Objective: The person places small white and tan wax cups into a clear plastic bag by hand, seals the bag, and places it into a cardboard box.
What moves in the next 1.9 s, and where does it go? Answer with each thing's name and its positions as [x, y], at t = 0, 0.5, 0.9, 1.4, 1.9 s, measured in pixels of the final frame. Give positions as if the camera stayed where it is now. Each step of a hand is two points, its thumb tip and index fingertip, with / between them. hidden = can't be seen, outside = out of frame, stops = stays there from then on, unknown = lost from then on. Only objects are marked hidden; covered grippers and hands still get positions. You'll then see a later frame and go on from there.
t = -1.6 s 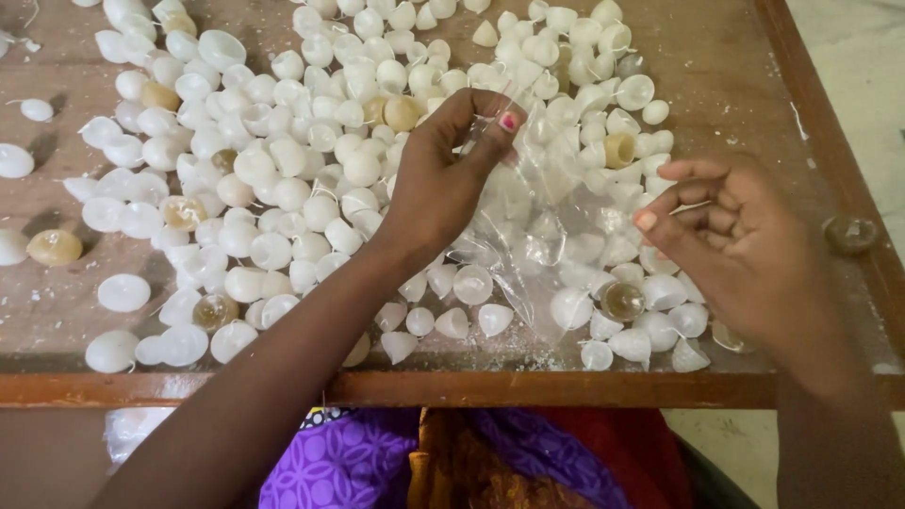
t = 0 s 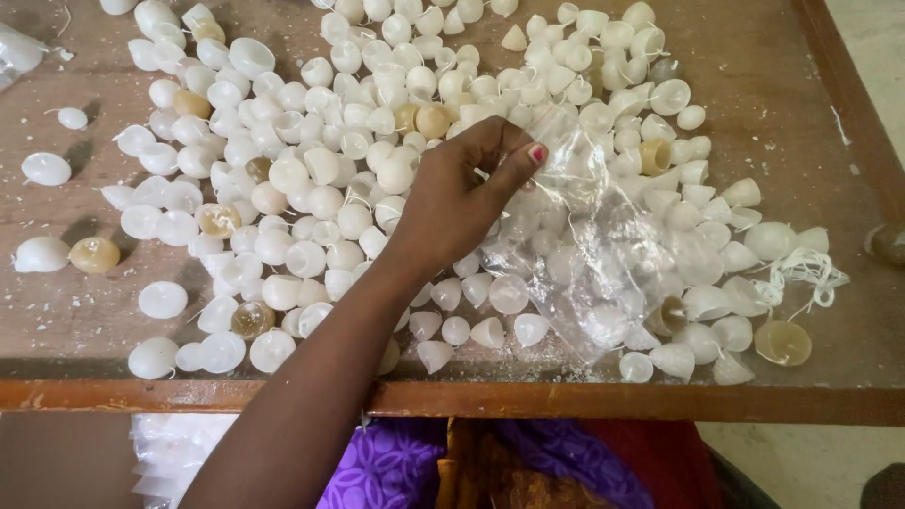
clear plastic bag: [583, 233] [607, 233] [584, 231] [606, 232] [605, 313]
white wax cup: [769, 240] [769, 240] [769, 240] [708, 199] [623, 140]
left hand: [537, 155]/[530, 157] [553, 193]/[549, 89] [535, 167]/[543, 132] [542, 157]/[549, 150] [582, 214]/[582, 207]

